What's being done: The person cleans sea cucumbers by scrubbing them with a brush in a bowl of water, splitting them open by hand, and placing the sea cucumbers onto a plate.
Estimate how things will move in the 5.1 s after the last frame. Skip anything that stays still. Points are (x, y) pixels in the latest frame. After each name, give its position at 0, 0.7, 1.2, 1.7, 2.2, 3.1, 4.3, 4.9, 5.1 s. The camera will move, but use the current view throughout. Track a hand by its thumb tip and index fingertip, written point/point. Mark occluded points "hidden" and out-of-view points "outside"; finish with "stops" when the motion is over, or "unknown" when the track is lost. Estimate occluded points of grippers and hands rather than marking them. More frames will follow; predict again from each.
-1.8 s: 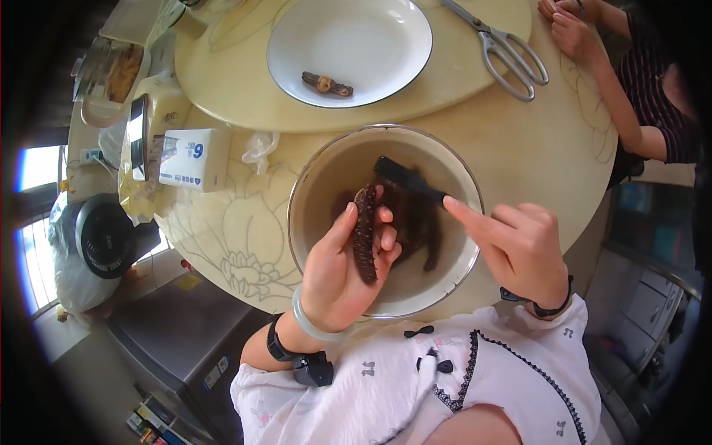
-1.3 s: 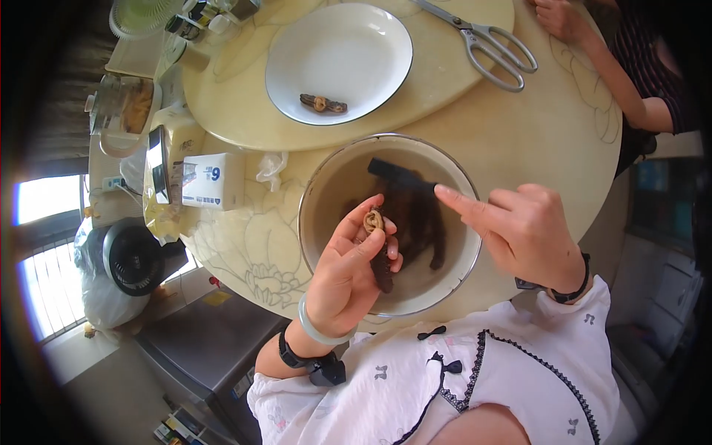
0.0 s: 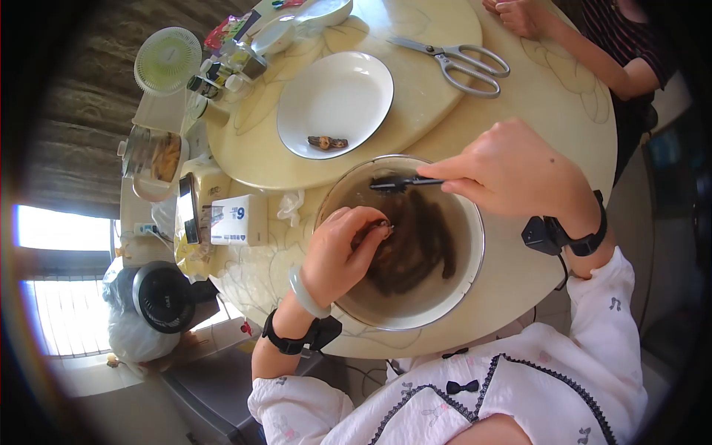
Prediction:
black scrubbing brush: (428, 180) (426, 184) (416, 190) (402, 204) (387, 219) stops
dark spiky sea cucumber: (369, 231) (376, 241) (378, 235) (391, 235) (403, 241) (398, 233) (386, 225) (390, 224) (381, 227)
left hand: (384, 230)/(382, 219) (369, 225)/(378, 216) (380, 230)/(396, 224) (372, 231)/(376, 219) (387, 249)/(393, 233) (385, 240)/(380, 231) (361, 233)/(361, 222) (364, 240)/(367, 234) (363, 233)/(367, 222)
right hand: (450, 183)/(424, 165) (456, 194)/(428, 175) (450, 188)/(433, 177) (415, 249)/(406, 223) (421, 251)/(417, 231) (413, 238)/(408, 222) (411, 234)/(415, 214) (421, 230)/(420, 215) (394, 236)/(395, 215)

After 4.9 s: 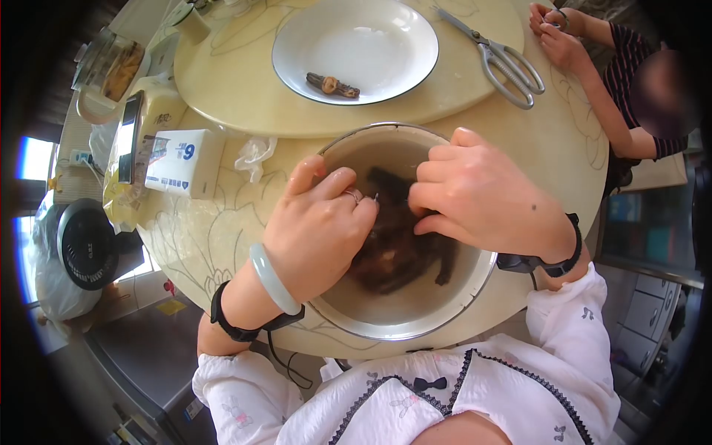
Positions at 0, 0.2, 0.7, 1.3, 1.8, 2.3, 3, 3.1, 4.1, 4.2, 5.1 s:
black scrubbing brush: (421, 204) (421, 204) (421, 204) (421, 204) (421, 204) (421, 204) (421, 204) (421, 204) (421, 204) (421, 204) (430, 219)
dark spiky sea cucumber: (389, 208) (386, 212) (386, 213) (391, 214) (392, 211) (388, 213) (391, 209) (391, 208) (444, 116) (433, 62) (367, 61)
left hand: (350, 221)/(356, 213) (360, 214)/(371, 201) (352, 213)/(352, 204) (354, 219)/(371, 200) (374, 230)/(379, 195) (367, 229)/(371, 204) (364, 223)/(366, 204) (364, 221)/(366, 201) (369, 195)/(370, 150) (371, 215)/(375, 176) (372, 248)/(380, 220)
right hand: (425, 224)/(430, 207) (400, 226)/(407, 200) (419, 219)/(433, 205) (403, 232)/(404, 200) (414, 218)/(407, 195) (413, 223)/(400, 197) (421, 220)/(434, 200) (427, 219)/(428, 196) (467, 131)/(473, 120) (451, 74)/(464, 76) (465, 265)/(450, 223)

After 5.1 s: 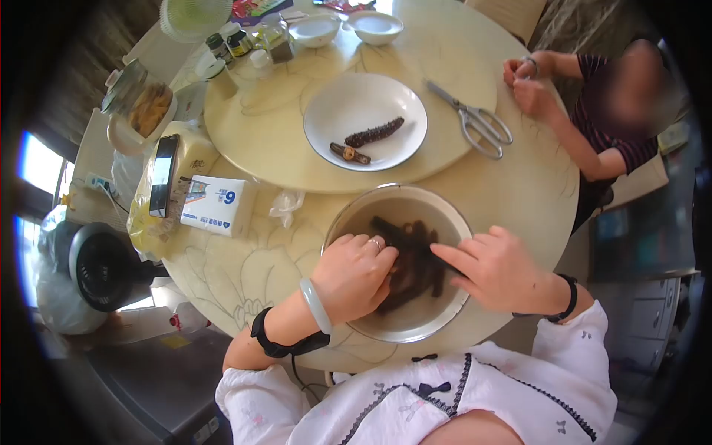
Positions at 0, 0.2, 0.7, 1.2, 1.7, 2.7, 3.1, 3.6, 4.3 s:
black scrubbing brush: (426, 249) (416, 243) (447, 252) (449, 254) (439, 265) (437, 280) (434, 271) (445, 252) (443, 238)
dark spiky sea cucumber: hidden (392, 263) (389, 260) (397, 261) (374, 269) (390, 280) (388, 272) stops
left hand: (383, 276)/(389, 255) (390, 277)/(392, 252) (389, 270)/(390, 252) (387, 272)/(396, 253) (381, 270)/(382, 251) (375, 299)/(383, 284) (376, 294)/(383, 278) (378, 289)/(379, 274) (371, 254)/(389, 234)
right hand: (455, 284)/(440, 253) (449, 257)/(423, 227) (489, 280)/(465, 252) (479, 291)/(456, 261) (468, 289)/(451, 267) (474, 306)/(448, 278) (467, 308)/(443, 272) (489, 283)/(465, 255) (480, 267)/(460, 239)

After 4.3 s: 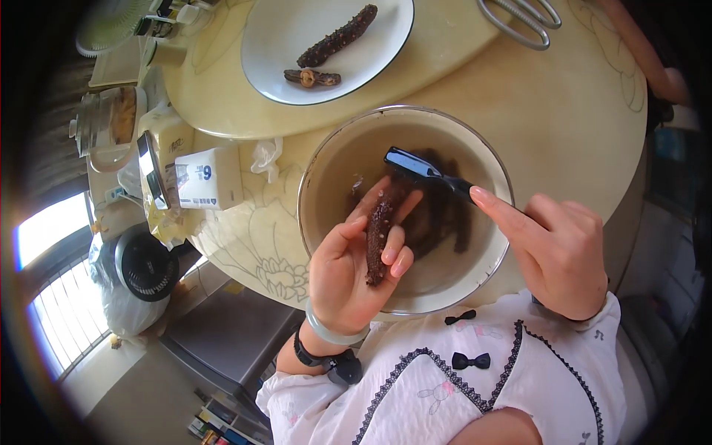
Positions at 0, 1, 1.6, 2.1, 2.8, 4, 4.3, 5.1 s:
black scrubbing brush: (458, 186) (438, 210) (459, 179) (436, 267) (461, 178) (463, 175) (442, 256) (460, 190)
dark spiky sea cucumber: (380, 228) (383, 228) (380, 225) (376, 216) (379, 219) (382, 222) (392, 218) (390, 225)
left hand: (358, 213)/(387, 173) (360, 213)/(388, 174) (354, 207)/(382, 173) (351, 205)/(374, 169) (355, 206)/(372, 171) (351, 206)/(378, 168) (345, 203)/(388, 175) (346, 203)/(389, 176)
right hand: (516, 227)/(483, 189) (505, 249)/(459, 216) (522, 226)/(472, 187) (499, 286)/(452, 270) (518, 226)/(470, 190) (523, 217)/(473, 182) (508, 274)/(460, 257) (517, 226)/(465, 198)

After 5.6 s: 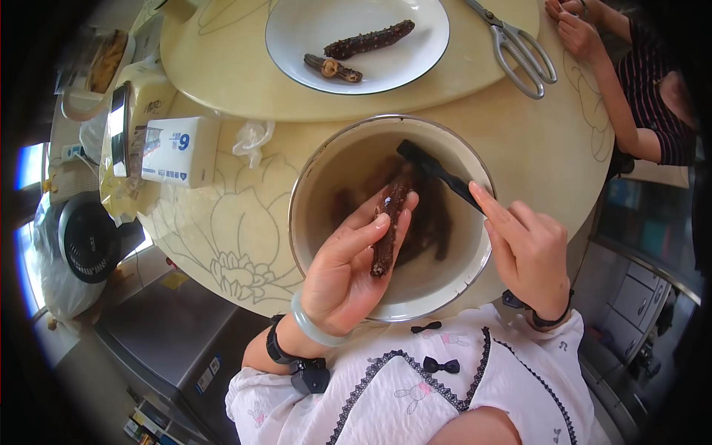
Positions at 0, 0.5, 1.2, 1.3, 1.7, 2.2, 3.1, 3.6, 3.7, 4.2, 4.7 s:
black scrubbing brush: (454, 184) (449, 204) (444, 228) (432, 273) (418, 260) (424, 270) (434, 269) (441, 222) (453, 203) (444, 226) (429, 256)
dark spiky sea cucumber: (388, 221) (375, 230) (376, 228) (377, 224) (381, 228) (383, 227) (383, 226) (390, 233) (390, 233) (385, 232) (383, 233)
left hand: (383, 218)/(393, 183) (360, 206)/(378, 172) (355, 210)/(379, 178) (355, 210)/(381, 175) (363, 214)/(386, 180) (364, 212)/(388, 178) (366, 214)/(386, 177) (369, 216)/(391, 183) (368, 216)/(388, 185) stops
right hand: (491, 221)/(472, 183) (490, 242)/(464, 207) (485, 273)/(452, 248) (482, 287)/(446, 266) (476, 283)/(439, 264) (479, 289)/(439, 273) (486, 282)/(449, 262) (487, 255)/(457, 229) (494, 242)/(466, 213) (488, 267)/(454, 244) (481, 275)/(447, 256)

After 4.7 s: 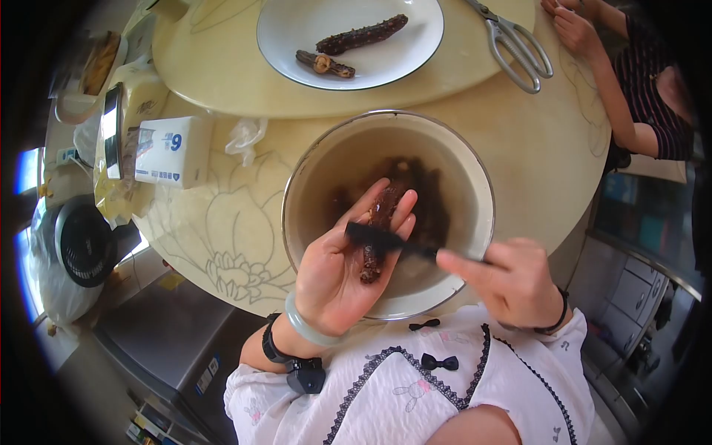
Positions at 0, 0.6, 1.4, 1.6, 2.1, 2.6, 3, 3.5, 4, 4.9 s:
black scrubbing brush: (425, 253) (446, 228) (439, 215) (434, 244) (446, 209) (453, 194) (445, 226) (453, 194) (445, 207) (444, 203)
dark spiky sea cucumber: (378, 230) (382, 231) (388, 227) (385, 226) (384, 224) (393, 233) (392, 224) (390, 227) stops
left hand: (358, 217)/(382, 177) (359, 205)/(376, 175) (367, 206)/(386, 184) (363, 208)/(382, 185) (373, 205)/(387, 179) (399, 234)/(396, 186) (396, 236)/(390, 184) (387, 225)/(388, 184) (376, 215)/(387, 180) (383, 222)/(391, 183)
right hand: (479, 272)/(444, 253) (494, 259)/(465, 233) (490, 249)/(457, 220) (490, 260)/(456, 238) (492, 241)/(463, 210) (495, 238)/(467, 209) (499, 248)/(469, 224) (491, 234)/(467, 205) (489, 246)/(459, 216) (492, 246)/(460, 217)

